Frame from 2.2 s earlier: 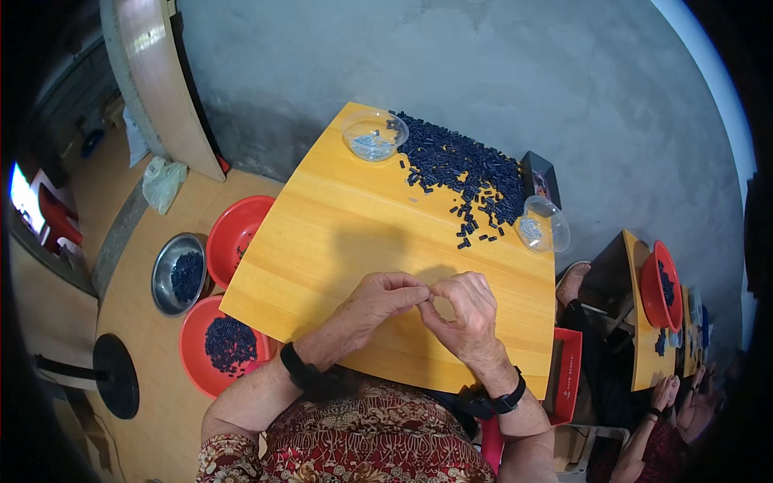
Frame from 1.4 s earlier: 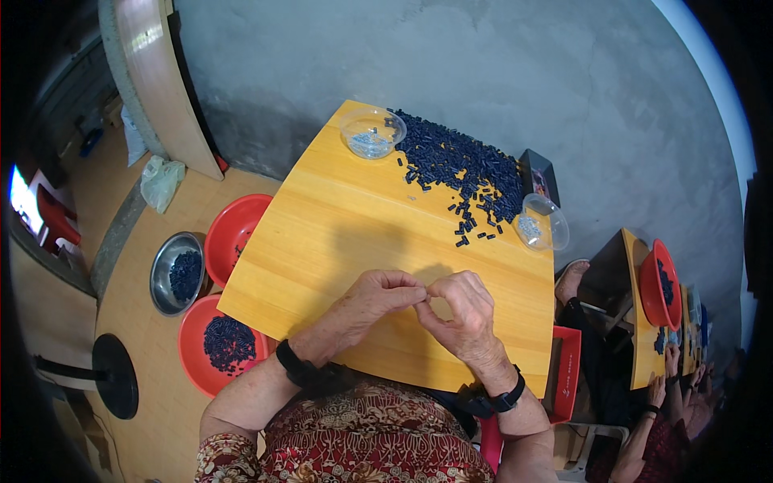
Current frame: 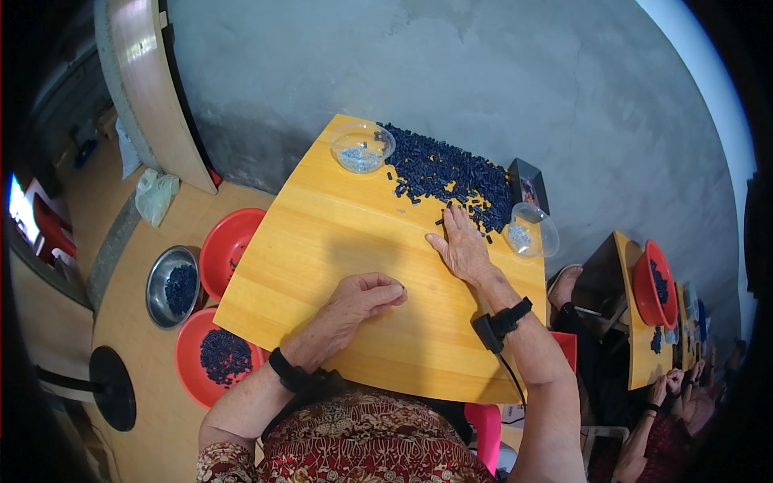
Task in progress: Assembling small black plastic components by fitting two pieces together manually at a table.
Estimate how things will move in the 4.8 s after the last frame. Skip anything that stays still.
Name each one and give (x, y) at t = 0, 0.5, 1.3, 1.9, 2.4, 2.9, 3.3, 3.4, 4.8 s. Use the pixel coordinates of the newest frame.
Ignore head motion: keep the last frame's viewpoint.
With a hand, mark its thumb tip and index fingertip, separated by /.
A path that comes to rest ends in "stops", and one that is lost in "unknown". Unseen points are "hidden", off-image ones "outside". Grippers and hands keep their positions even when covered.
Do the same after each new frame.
small black plastic piece: (403, 289) (404, 289) (397, 280) (395, 277) (393, 266) (404, 271) (421, 284) (425, 288) (426, 296)
bunch of black plastic pieces: (447, 221) (442, 235) (431, 256) stops
small black plastic piece: hidden hidden hidden (414, 241) (406, 274) (414, 278) (434, 284) (438, 285) (430, 292)
left hand: (399, 287)/(402, 290) (399, 288)/(403, 290) (390, 278)/(396, 282) (388, 276)/(394, 278) (389, 269)/(395, 268) (400, 277)/(404, 276) (415, 291)/(419, 285) (418, 293)/(423, 289) (422, 305)/(425, 300)
right hand: (429, 237)/(450, 210) (418, 268)/(439, 236) (471, 235)/(468, 225) (419, 242)/(418, 237) (411, 281)/(413, 277) (418, 285)/(419, 280) (440, 284)/(437, 275) (443, 287)/(443, 278) (431, 301)/(436, 294)

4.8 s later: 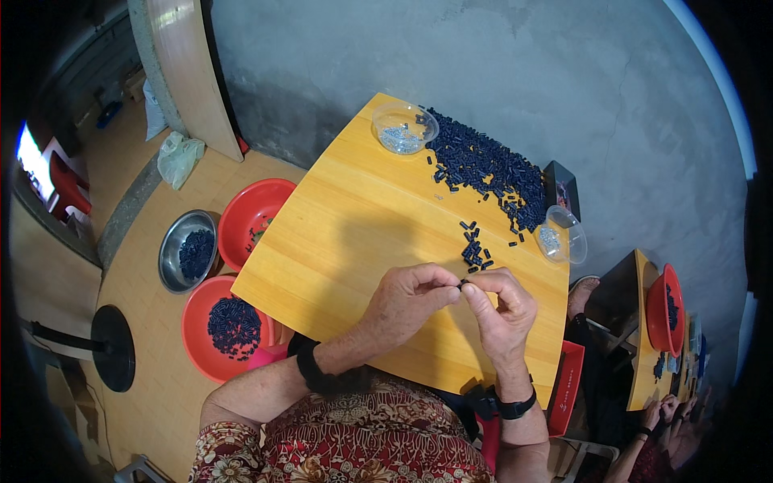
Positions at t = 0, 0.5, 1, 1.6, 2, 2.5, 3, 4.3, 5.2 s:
left hand: (455, 295)/(457, 291) (452, 284)/(455, 283) (450, 280)/(458, 284) (452, 290)/(459, 292) (454, 294)/(460, 290) (453, 288)/(458, 290) (454, 289)/(460, 295) (448, 289)/(449, 298) (445, 301)/(441, 306)
right hand: (465, 292)/(472, 286) (461, 296)/(469, 278) (454, 294)/(468, 272) (468, 292)/(475, 275) (466, 290)/(471, 291) (454, 301)/(467, 271) (452, 298)/(468, 275) (447, 301)/(468, 297) (443, 306)/(460, 305)

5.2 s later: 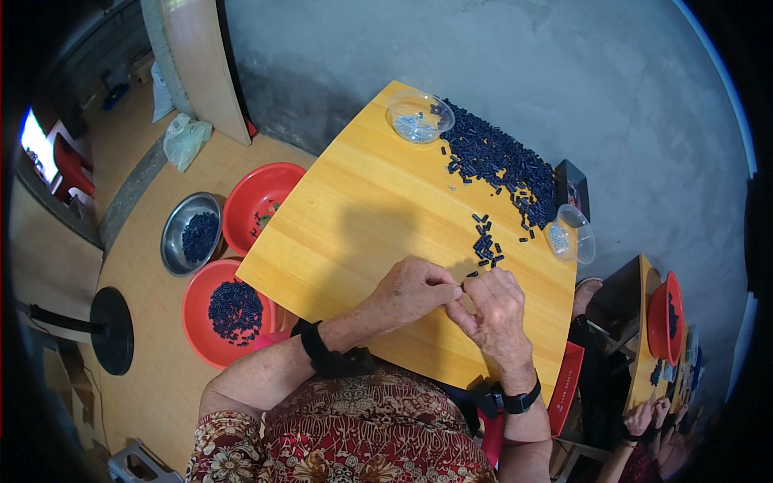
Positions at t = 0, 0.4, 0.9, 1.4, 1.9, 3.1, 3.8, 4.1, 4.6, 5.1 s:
left hand: (455, 293)/(451, 298) (452, 292)/(448, 296) (462, 280)/(468, 287) (467, 285)/(470, 292) (462, 283)/(461, 288) (201, 287)/(205, 289) (313, 228)/(321, 222) (366, 244)/(374, 241) (408, 287)/(410, 283) (426, 270)/(425, 266)
right hand: (453, 298)/(471, 298) (450, 302)/(467, 301) (460, 291)/(480, 290) (463, 293)/(480, 285) (458, 291)/(470, 277) (542, 266)/(545, 258) (470, 282)/(488, 239) (462, 296)/(482, 251) (472, 274)/(486, 235) (491, 244)/(499, 217)

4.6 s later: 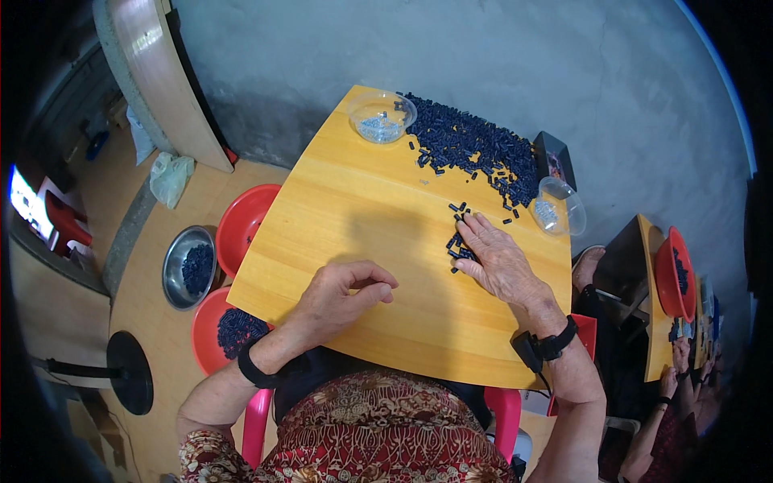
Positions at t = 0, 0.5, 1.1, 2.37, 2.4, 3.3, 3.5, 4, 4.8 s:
bunch of black plastic pieces: (461, 242) (445, 234) stops
small black plastic piece: hidden (468, 209) (470, 208) (445, 283) (446, 283) (405, 254) (397, 247) (404, 253) (415, 262)
tiny metal spring: (425, 181) (425, 181) (425, 181) (425, 181) (425, 181) (425, 181) (425, 181) (427, 183) (436, 248)
left hand: (388, 289)/(391, 284) (406, 269)/(406, 265) (405, 266)/(405, 266) (436, 287)/(441, 276) (436, 288)/(442, 277) (405, 261)/(412, 259) (389, 248)/(396, 249) (389, 246)/(392, 249) (413, 269)/(415, 263)
right hand: (458, 265)/(467, 224) (472, 232)/(477, 203) (481, 216)/(480, 211) (452, 291)/(453, 281) (452, 291)/(453, 280) (415, 273)/(408, 256) (452, 194)/(449, 187) (431, 184)/(433, 181) (443, 252)/(443, 245)

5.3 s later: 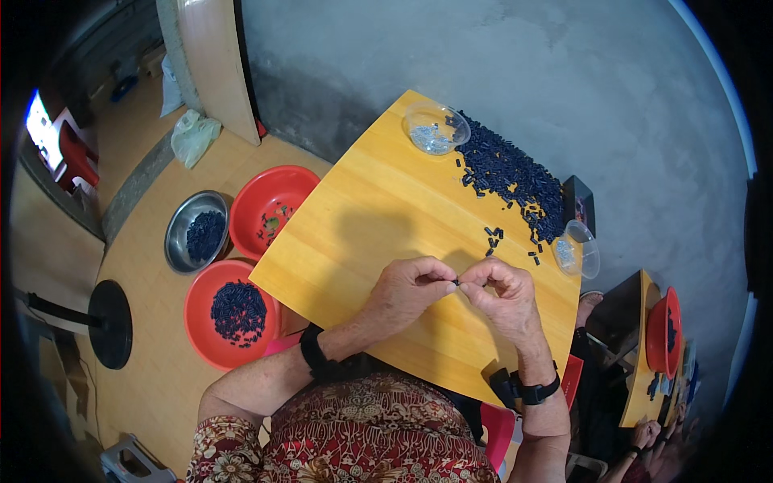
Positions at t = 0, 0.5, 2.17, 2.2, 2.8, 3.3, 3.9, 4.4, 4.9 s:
small black plastic piece: (455, 281) (454, 290) (456, 290) (456, 290) (452, 302) (453, 294) (447, 275) (454, 282) (458, 277)
small black plastic piece: hidden hidden (497, 235) (497, 235) (497, 235) (494, 242) (456, 298) (459, 294) (465, 289)
left hand: (451, 287)/(450, 281) (449, 295)/(448, 288) (450, 293)/(454, 293) (450, 292)/(454, 292) (450, 300)/(453, 300) (448, 297)/(450, 295) (443, 279)/(447, 276) (449, 288)/(452, 280) (453, 285)/(455, 274)
right hand: (464, 286)/(464, 283) (463, 293)/(464, 292) (456, 301)/(465, 289) (456, 301)/(465, 289) (455, 306)/(463, 295) (502, 244)/(499, 239) (459, 301)/(464, 297) stops

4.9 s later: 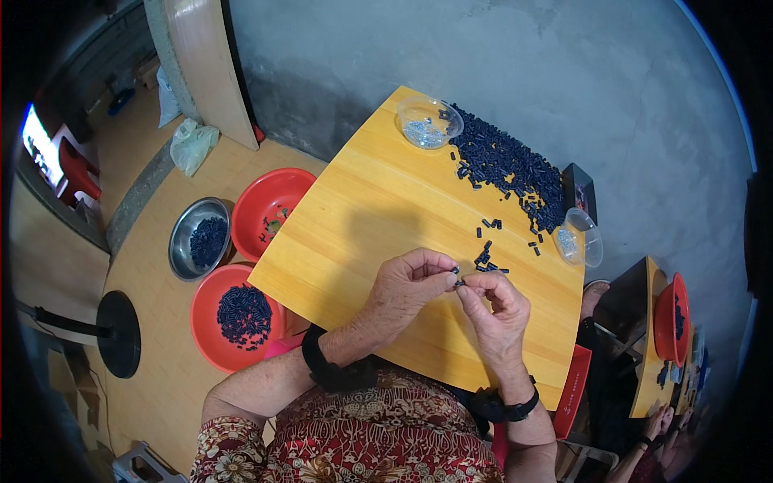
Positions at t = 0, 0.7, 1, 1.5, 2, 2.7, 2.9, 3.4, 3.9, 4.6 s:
small black plastic piece: (455, 270) (462, 279) (459, 277) (460, 281) stops
left hand: (451, 279)/(452, 267) (457, 287)/(460, 278) (455, 285)/(458, 276) (456, 288)/(458, 278) (456, 290)/(459, 284) (458, 296)/(460, 287) (455, 296)/(457, 288) (455, 294)/(456, 287) (455, 291)/(455, 285) (455, 292)/(458, 292)
right hand: (461, 292)/(465, 286) (473, 283)/(475, 279) (465, 288)/(468, 286) (471, 289)/(475, 283) (474, 288)/(481, 282) (473, 290)/(479, 286) (474, 291)/(480, 289) (469, 288)/(475, 288) stops

